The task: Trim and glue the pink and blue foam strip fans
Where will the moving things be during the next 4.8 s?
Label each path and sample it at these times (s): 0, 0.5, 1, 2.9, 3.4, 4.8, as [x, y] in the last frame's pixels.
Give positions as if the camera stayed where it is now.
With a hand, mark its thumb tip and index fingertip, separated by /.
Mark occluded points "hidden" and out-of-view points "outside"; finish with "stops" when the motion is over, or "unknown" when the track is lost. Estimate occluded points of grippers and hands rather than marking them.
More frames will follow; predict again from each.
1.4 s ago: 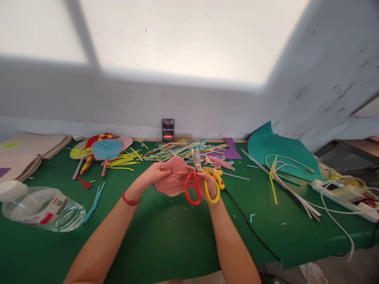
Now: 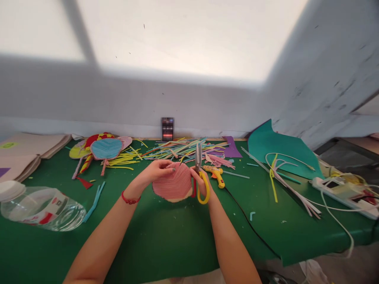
red and yellow scissors: [200, 176] [195, 197] stops
yellow hot glue gun: [216, 174] [216, 174] [216, 174] [206, 163] [199, 171] [202, 165]
right hand: [190, 170]/[189, 172] [184, 184]/[182, 176] [187, 172]/[179, 173] [201, 171]/[207, 169] [194, 175]/[197, 175] [198, 176]/[206, 169]

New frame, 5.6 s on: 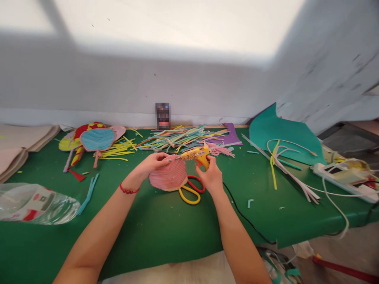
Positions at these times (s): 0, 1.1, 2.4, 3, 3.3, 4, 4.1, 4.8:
pink foam strip fan: [168, 174] [168, 174] [170, 175] [172, 176] [173, 178] [174, 180] stops
yellow hot glue gun: [198, 155] [199, 154] [209, 155] [208, 165] stops
left hand: [173, 161]/[172, 162] [174, 161]/[173, 162] [174, 163]/[172, 167] [179, 165]/[179, 165] [179, 165]/[180, 166] stops
right hand: [197, 165]/[204, 158] [197, 164]/[205, 158] [203, 163]/[212, 160] [187, 168]/[186, 168] stops

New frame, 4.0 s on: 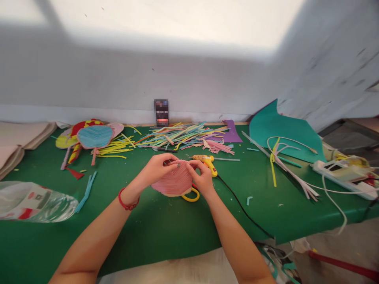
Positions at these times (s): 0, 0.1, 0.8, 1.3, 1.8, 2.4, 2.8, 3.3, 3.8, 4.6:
yellow hot glue gun: [207, 163] [207, 163] [207, 163] [207, 163] [207, 163] [212, 159] [219, 157] stops
right hand: [188, 166]/[186, 166] [188, 166]/[186, 167] [187, 167]/[185, 167] [187, 167]/[185, 168] [198, 159]/[195, 158] [215, 166]/[217, 162] [206, 155]/[204, 156] [186, 167]/[185, 169] stops

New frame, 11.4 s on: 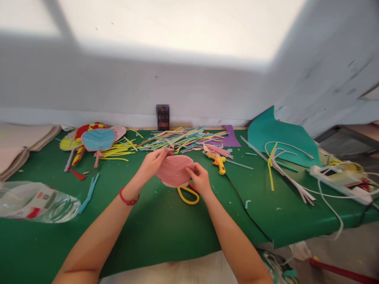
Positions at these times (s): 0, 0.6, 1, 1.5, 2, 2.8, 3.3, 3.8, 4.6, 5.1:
pink foam strip fan: [175, 170] [161, 166] [163, 168] [164, 166] [158, 154] [151, 147] [148, 148] [153, 148] stops
red and yellow scissors: [188, 191] [188, 191] [188, 191] [188, 191] [180, 186] [186, 163] [180, 169] stops
left hand: [169, 148]/[174, 151] [159, 163]/[157, 159] [156, 163]/[157, 161] [161, 165]/[160, 160] [154, 152]/[152, 147] [146, 143]/[146, 138] [143, 143]/[143, 138] [148, 144]/[148, 140] stops
right hand: [185, 168]/[187, 170] [179, 163]/[178, 158] [185, 163]/[183, 171] [178, 169]/[180, 172] [187, 192]/[188, 183] [182, 162]/[187, 166] [179, 170]/[176, 175] [179, 170]/[175, 174] [180, 168]/[179, 175] [179, 167]/[180, 174]

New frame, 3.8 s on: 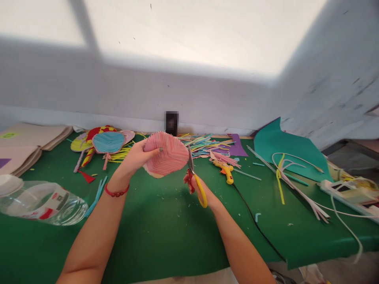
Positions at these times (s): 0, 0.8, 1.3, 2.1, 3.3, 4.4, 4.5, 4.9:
pink foam strip fan: [166, 154] [167, 155] [167, 155] [167, 164] [194, 159] [185, 156] [186, 156] [203, 150]
red and yellow scissors: [194, 177] [196, 176] [196, 176] [193, 176] [221, 167] [215, 172] [214, 172] [227, 170]
left hand: [162, 150]/[161, 145] [164, 149]/[162, 144] [164, 149]/[163, 145] [167, 150]/[164, 147] [182, 160]/[185, 159] [186, 158]/[181, 153] [184, 157]/[181, 153] [170, 155]/[173, 153]
right hand: [190, 177]/[184, 181] [192, 175]/[189, 182] [192, 174]/[190, 181] [188, 176]/[188, 182] [206, 164]/[212, 165] [197, 169]/[201, 170] [196, 169]/[201, 169] [211, 163]/[216, 165]

